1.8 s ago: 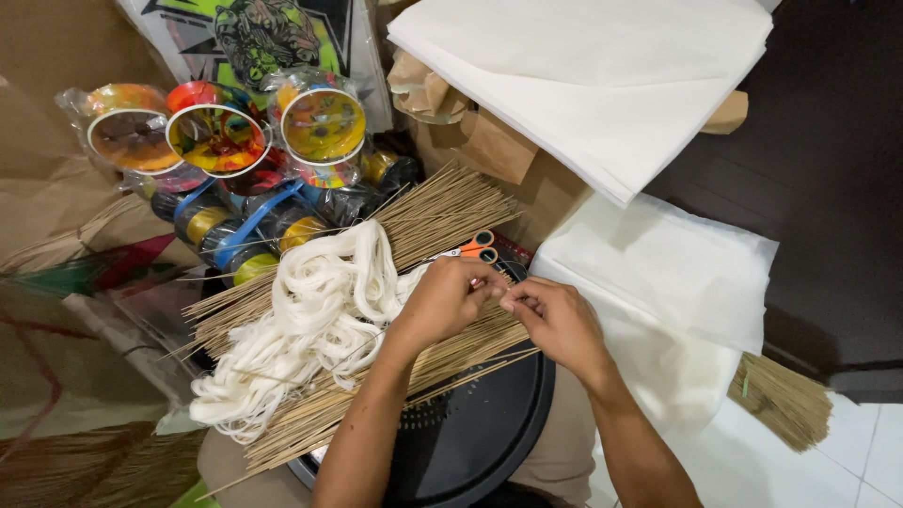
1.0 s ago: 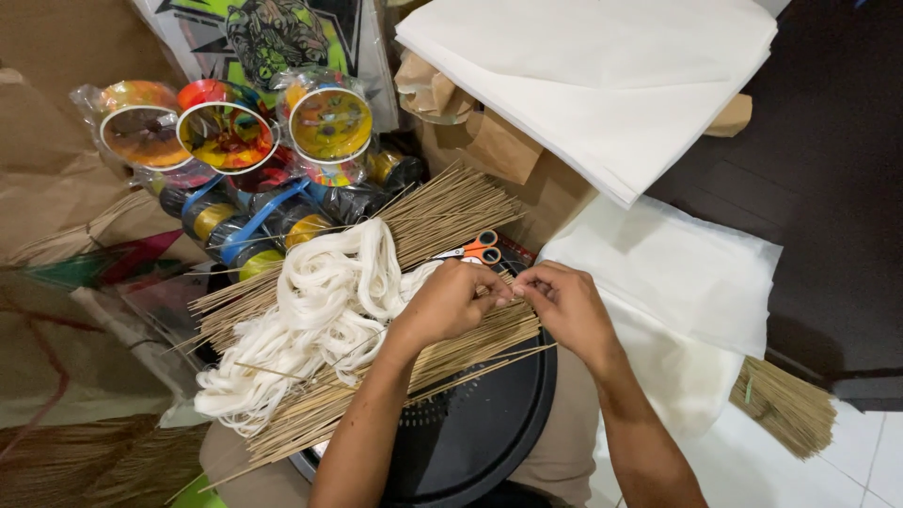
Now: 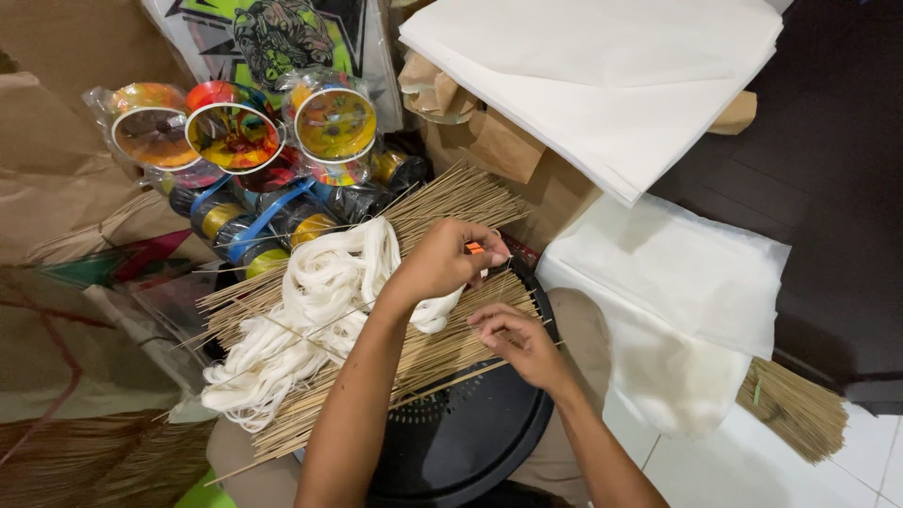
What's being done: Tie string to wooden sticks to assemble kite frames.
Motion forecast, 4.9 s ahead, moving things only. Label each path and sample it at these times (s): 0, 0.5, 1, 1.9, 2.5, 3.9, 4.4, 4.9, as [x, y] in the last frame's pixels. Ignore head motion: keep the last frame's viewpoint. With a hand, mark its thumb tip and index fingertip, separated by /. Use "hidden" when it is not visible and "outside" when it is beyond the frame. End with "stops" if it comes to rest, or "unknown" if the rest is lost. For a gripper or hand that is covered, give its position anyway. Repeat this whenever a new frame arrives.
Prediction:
cross-shaped stick kite frame: [303, 336] [298, 306] [300, 299] [293, 290] [294, 276] [333, 244] [366, 217] [312, 184]
thin white string: [516, 289] [504, 271] [508, 271] [505, 258] [478, 269] [519, 262] [524, 270] [530, 263]
left hand: [497, 261]/[504, 256] [500, 235]/[507, 228] [494, 224]/[499, 216] [482, 197]/[487, 189] [498, 187]/[494, 193] [445, 299]/[445, 296] [409, 349]/[397, 327] [390, 327]/[388, 317]
right hand: [480, 336]/[479, 341] [480, 340]/[482, 343] [510, 340]/[510, 338] [517, 343]/[518, 340] [423, 388]/[417, 377] [415, 380]/[413, 378] [419, 371]/[414, 373] [420, 379]/[415, 375]

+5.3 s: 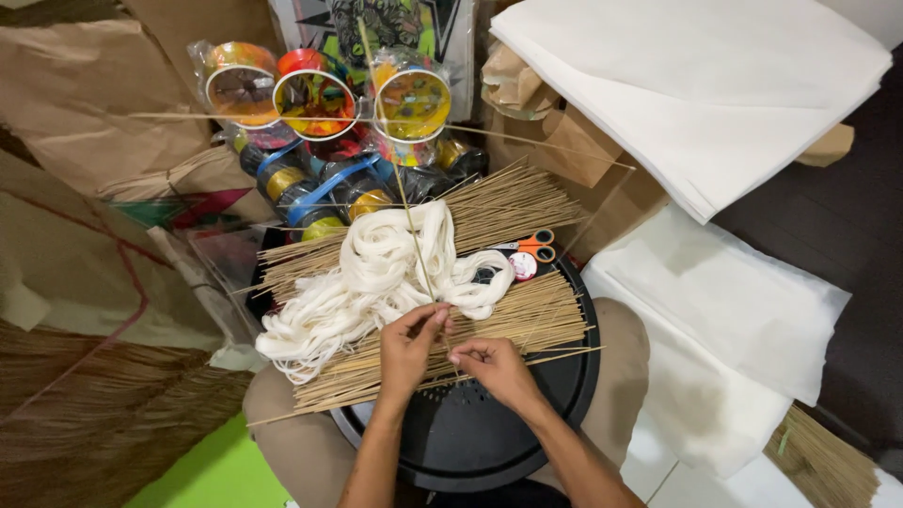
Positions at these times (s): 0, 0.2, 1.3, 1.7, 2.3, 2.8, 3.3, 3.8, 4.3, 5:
cross-shaped stick kite frame: [384, 121] [360, 124] [433, 99] [410, 141] [427, 159] [387, 164] [363, 150] [360, 140] [355, 133] [335, 129]
thin white string: [562, 251] [552, 244] [575, 275] [578, 269] [575, 258] [576, 265] [565, 252] [569, 251] [571, 257] [561, 247]
left hand: [445, 314]/[449, 306] [438, 313]/[443, 304] [458, 342]/[462, 332] [460, 355]/[461, 347] [459, 365]/[461, 359] [457, 361]/[460, 356] [456, 356]/[459, 352] [458, 352]/[460, 348] [458, 347]/[460, 343] [456, 344]/[459, 339]
right hand: [456, 360]/[450, 353] [453, 365]/[448, 359] [454, 370]/[450, 366] [465, 362]/[460, 353] [466, 357]/[462, 354] [503, 362]/[485, 351] [498, 364]/[482, 359] [499, 368]/[485, 374] [480, 375]/[465, 383] [484, 372]/[466, 379]

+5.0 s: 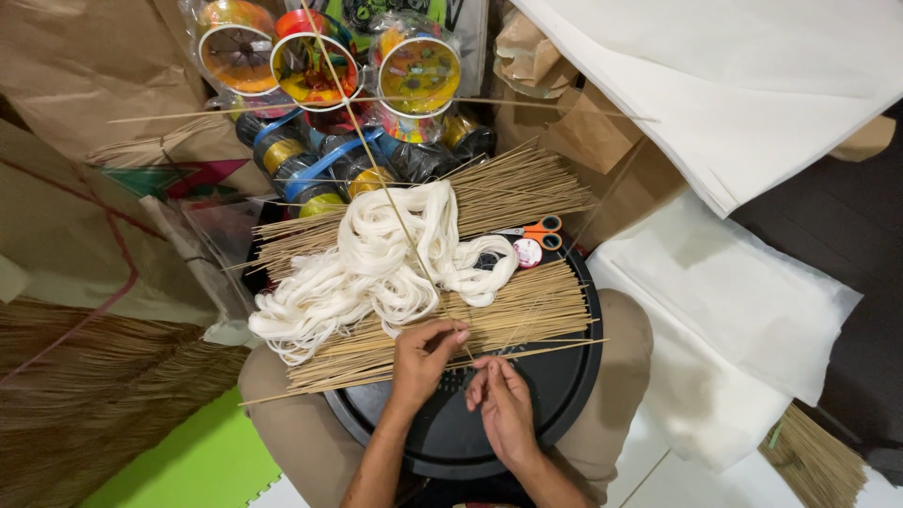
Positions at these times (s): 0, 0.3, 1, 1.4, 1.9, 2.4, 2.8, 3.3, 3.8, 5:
cross-shaped stick kite frame: [346, 100] [338, 89] [357, 90] [380, 112] [412, 91] [378, 134] [378, 137] [378, 131] [373, 132] [364, 132]
thin white string: [578, 237] [563, 197] hidden hidden hidden hidden hidden [656, 126] [645, 142] [585, 193]
left hand: [465, 333]/[468, 328] [465, 330]/[468, 321] [464, 341]/[466, 335] [461, 344]/[466, 336] [456, 304]/[425, 272] [591, 132]/[606, 101] [611, 115]/[609, 120] [607, 115]/[615, 119] [599, 121]/[600, 130] [581, 122]/[588, 115]
right hand: [492, 363]/[473, 369] [523, 335]/[510, 334] [602, 285]/[604, 271] [702, 103]/[683, 81] [701, 110]/[685, 100] [663, 120]/[646, 112] [673, 128]/[659, 116] [664, 145]/[652, 132] [634, 173]/[622, 161] [506, 307]/[493, 298]

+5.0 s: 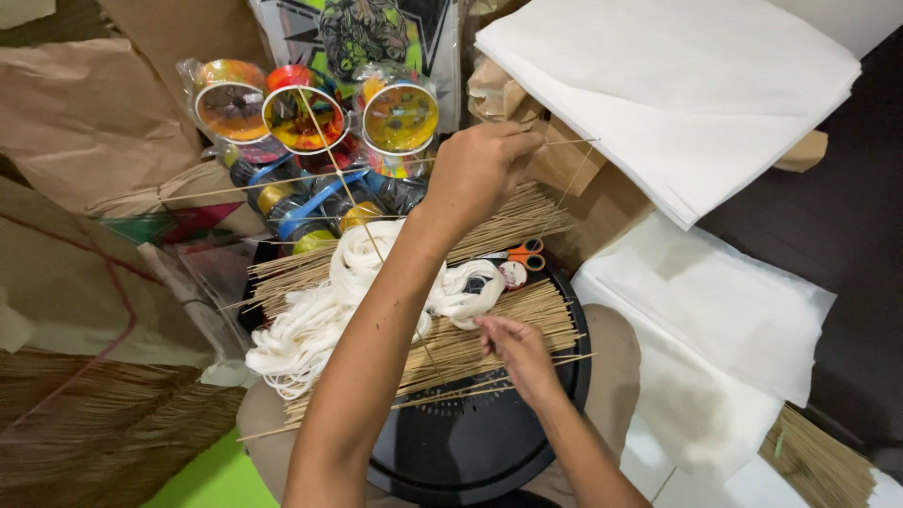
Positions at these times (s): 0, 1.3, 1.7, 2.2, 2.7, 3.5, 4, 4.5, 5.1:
cross-shaped stick kite frame: [340, 172] [335, 151] [334, 147] [339, 144] [354, 129] [383, 102] [358, 91] [294, 89] [283, 97]
thin white string: [553, 214] [543, 221] [540, 224] [544, 226] [517, 218] [580, 230] [556, 220] [542, 201] [516, 178]
left hand: [535, 152]/[541, 145] [543, 133]/[551, 125] [540, 133]/[548, 129] [545, 136]/[550, 132] [536, 169]/[531, 108] [454, 339]/[451, 331] [457, 342]/[454, 336] [451, 330]/[448, 325] [451, 332]/[448, 325]
right hand: [488, 327]/[476, 319] [438, 362]/[435, 348] [430, 359]/[431, 347] [427, 360]/[427, 358] [435, 356]/[435, 352] [454, 351]/[450, 347] [455, 358]/[450, 353] [473, 346]/[460, 337] [505, 334]/[480, 322]

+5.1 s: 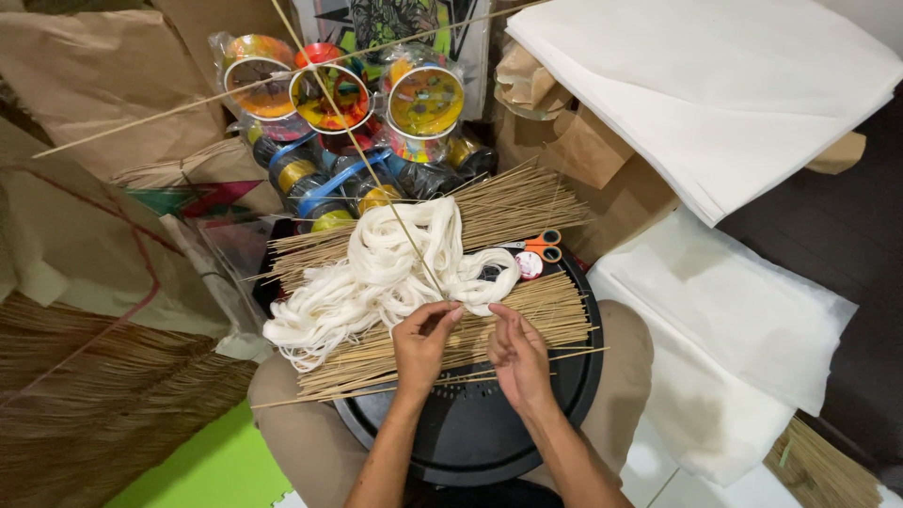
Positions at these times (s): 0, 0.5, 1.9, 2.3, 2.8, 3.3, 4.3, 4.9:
cross-shaped stick kite frame: [312, 66] [313, 68] [343, 56] [310, 71] [315, 66] [302, 71] [297, 82] [304, 89]
thin white string: [536, 162] [562, 174] [526, 194] [528, 186] [552, 186] [546, 188] [527, 178] [521, 178]
left hand: [463, 311]/[460, 304] [463, 311]/[461, 304] [471, 311]/[470, 302] [476, 322]/[474, 315] stops
right hand: [515, 317]/[491, 304] [524, 317]/[510, 319] [482, 332]/[469, 334] [483, 332]/[470, 336] [487, 333]/[473, 340] [487, 339]/[472, 343] [486, 337]/[487, 361] [484, 336]/[480, 360]

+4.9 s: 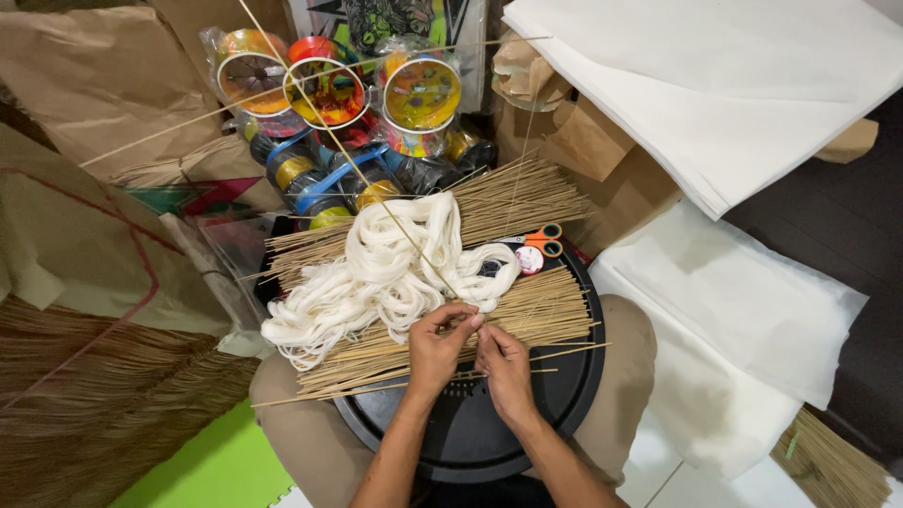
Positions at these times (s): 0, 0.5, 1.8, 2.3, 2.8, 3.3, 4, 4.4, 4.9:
cross-shaped stick kite frame: [295, 82] [282, 84] [272, 90] [255, 91] [253, 98] [252, 111] [251, 112] [268, 113] [264, 105]
thin white string: [519, 169] [514, 170] [511, 171] [514, 166] [510, 168] [490, 175] stops
right hand: [483, 331]/[479, 354] [481, 332]/[477, 354] [495, 328]/[489, 331] [503, 324]/[490, 324] [507, 328]/[496, 329] [490, 333]/[481, 336] [487, 332]/[476, 325] stops

